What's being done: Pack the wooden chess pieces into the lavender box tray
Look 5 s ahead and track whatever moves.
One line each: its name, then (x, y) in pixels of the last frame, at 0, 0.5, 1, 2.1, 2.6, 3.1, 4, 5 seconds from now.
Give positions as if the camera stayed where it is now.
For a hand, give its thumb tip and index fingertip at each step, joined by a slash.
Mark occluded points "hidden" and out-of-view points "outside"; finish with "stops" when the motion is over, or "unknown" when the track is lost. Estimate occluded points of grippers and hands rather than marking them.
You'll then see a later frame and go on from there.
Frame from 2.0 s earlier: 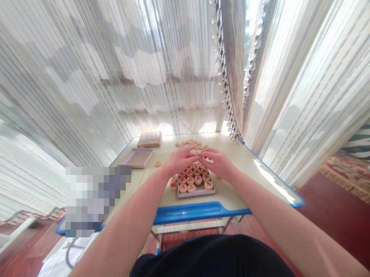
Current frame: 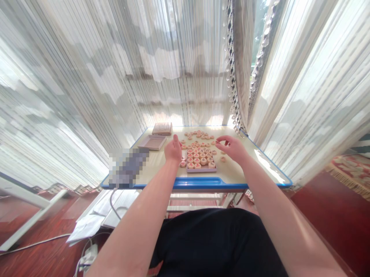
round wooden chess piece with red character: (217, 143) (208, 163) (206, 164) stops
left hand: (176, 135)/(182, 148) (179, 136)/(183, 148) (182, 137)/(184, 150) (184, 139)/(185, 150) stops
right hand: (217, 146)/(217, 143) (208, 166)/(207, 163) (206, 167)/(205, 167) (205, 168)/(205, 169) (207, 169)/(204, 168) (206, 171)/(202, 170) (208, 167)/(205, 163) (218, 154)/(213, 154)

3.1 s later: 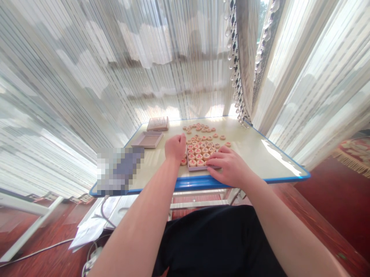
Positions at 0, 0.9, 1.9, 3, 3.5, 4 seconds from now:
left hand: (183, 134)/(184, 146) (184, 134)/(185, 146) (183, 134)/(184, 146) (184, 134)/(184, 146) (185, 126)/(191, 120) (188, 139)/(198, 138)
right hand: (210, 168)/(205, 168) (212, 163)/(208, 160) (222, 148)/(216, 148) stops

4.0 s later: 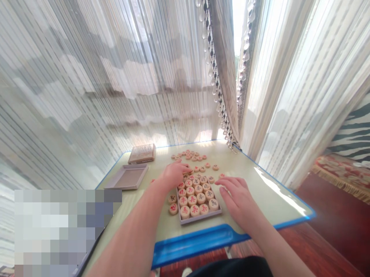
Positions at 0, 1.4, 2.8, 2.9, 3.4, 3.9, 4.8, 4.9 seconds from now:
round wooden chess piece with red character: (204, 209) (204, 209) (205, 208) (205, 209) (206, 207) (206, 210) (237, 185) (235, 184)
left hand: (180, 173)/(192, 170) (188, 174)/(182, 164) (181, 173)/(182, 173) (181, 173)/(182, 172) (181, 172)/(182, 172) (181, 173)/(182, 172) (182, 172)/(182, 170) (182, 172)/(182, 169)
right hand: (223, 188)/(215, 185) (222, 190)/(216, 186) (209, 215)/(206, 210) (207, 218)/(205, 210) (204, 215)/(207, 206) (206, 215)/(208, 215) (234, 183)/(231, 179) (236, 183)/(232, 180)

